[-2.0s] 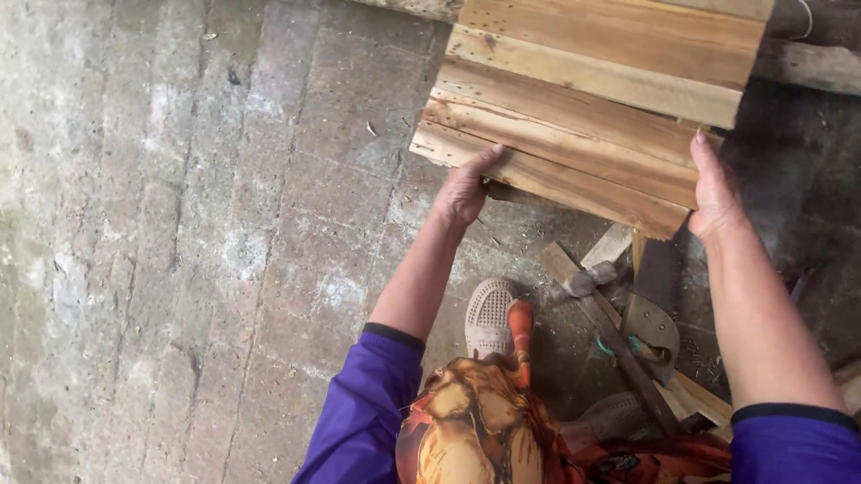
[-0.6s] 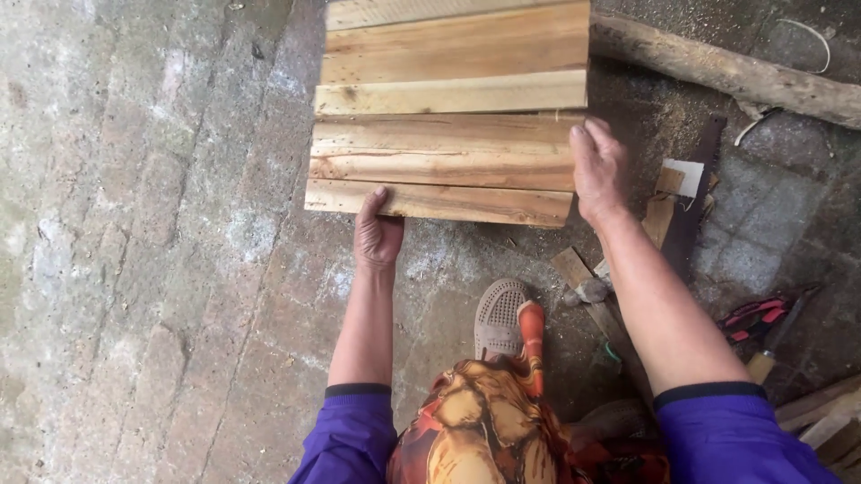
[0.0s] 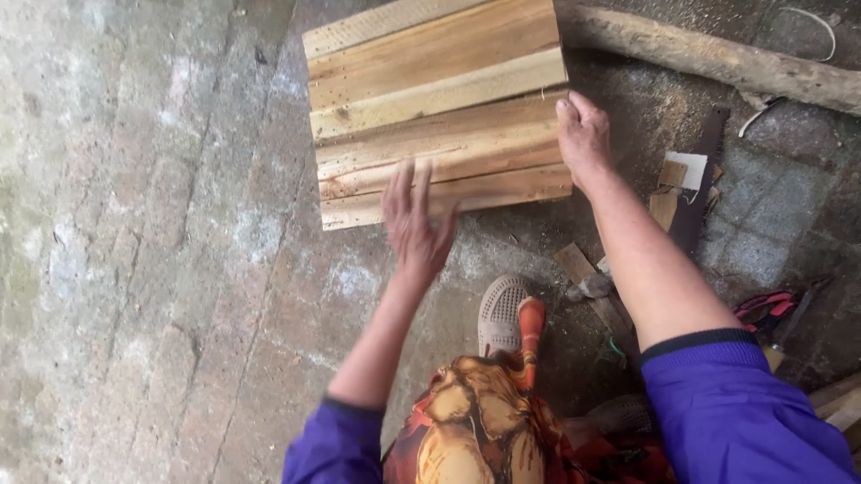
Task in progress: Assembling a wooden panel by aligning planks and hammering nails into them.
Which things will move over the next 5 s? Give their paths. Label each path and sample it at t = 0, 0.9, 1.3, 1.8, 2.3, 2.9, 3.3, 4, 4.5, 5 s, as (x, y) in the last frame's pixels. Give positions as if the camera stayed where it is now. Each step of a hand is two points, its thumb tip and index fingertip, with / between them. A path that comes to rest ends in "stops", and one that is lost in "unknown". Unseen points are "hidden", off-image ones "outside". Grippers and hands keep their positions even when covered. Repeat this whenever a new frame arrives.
hammer with wooden handle: (618, 320) (614, 316) (607, 304) (548, 238) (539, 227) (543, 231) (542, 226) (550, 236) stops
left hand: (461, 194)/(430, 157) (493, 151)/(464, 103) (496, 147)/(465, 97) (495, 154)/(469, 104) (498, 150)/(473, 105) (499, 146)/(476, 104) stops
right hand: (563, 107)/(565, 97) (605, 311)/(621, 305) (610, 296)/(602, 289) (590, 227)/(595, 231) (593, 215)/(600, 218) (607, 217)/(615, 222) (600, 209)/(610, 217) (604, 221)/(611, 222) stops

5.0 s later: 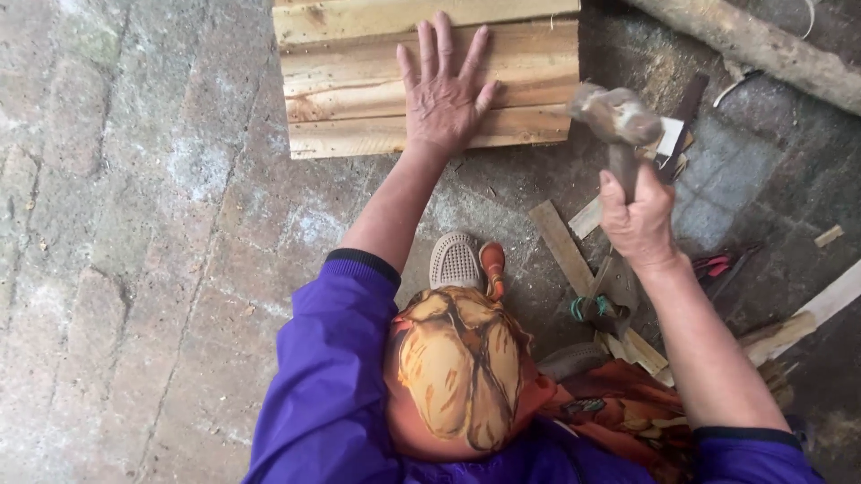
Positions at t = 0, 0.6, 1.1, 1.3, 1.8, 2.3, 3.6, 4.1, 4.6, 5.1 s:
hammer with wooden handle: (624, 169) (641, 174) (624, 169) (615, 199) (622, 195) (631, 199) (616, 129) (610, 130) (661, 226) (650, 256)
left hand: (501, 81)/(482, 28) (502, 83)/(480, 27) (499, 79)/(479, 22) (498, 81)/(478, 24) (495, 83)/(476, 27) (496, 81)/(478, 27) (485, 83)/(463, 30) (367, 134)/(302, 111) (508, 239)/(522, 207) (501, 261)/(520, 238)
right hand: (606, 173)/(613, 181) (614, 176)/(625, 149) (596, 156)/(608, 160) (581, 182)/(595, 191) (573, 179)/(589, 189) (574, 183)/(593, 195) (573, 120)/(588, 128) (560, 129)/(575, 134) (621, 232)/(632, 241) (606, 269)/(630, 266)

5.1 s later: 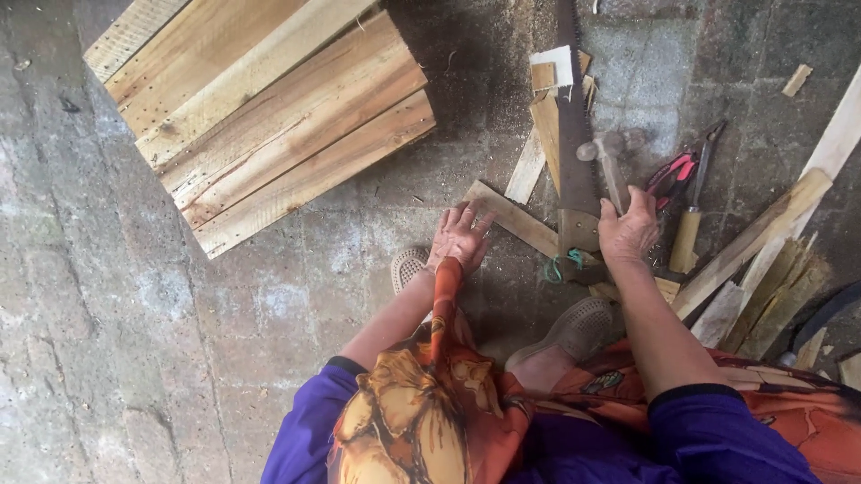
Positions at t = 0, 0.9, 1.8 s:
hammer with wooden handle: (618, 192) (549, 223) (549, 223)
hand saw: (574, 148) (594, 139) (705, 130)
left hand: (484, 244)/(493, 215) (469, 243)/(472, 221) (458, 250)/(465, 230)
right hand: (603, 202)/(627, 190) (532, 207)/(539, 200) (635, 203)/(703, 165)

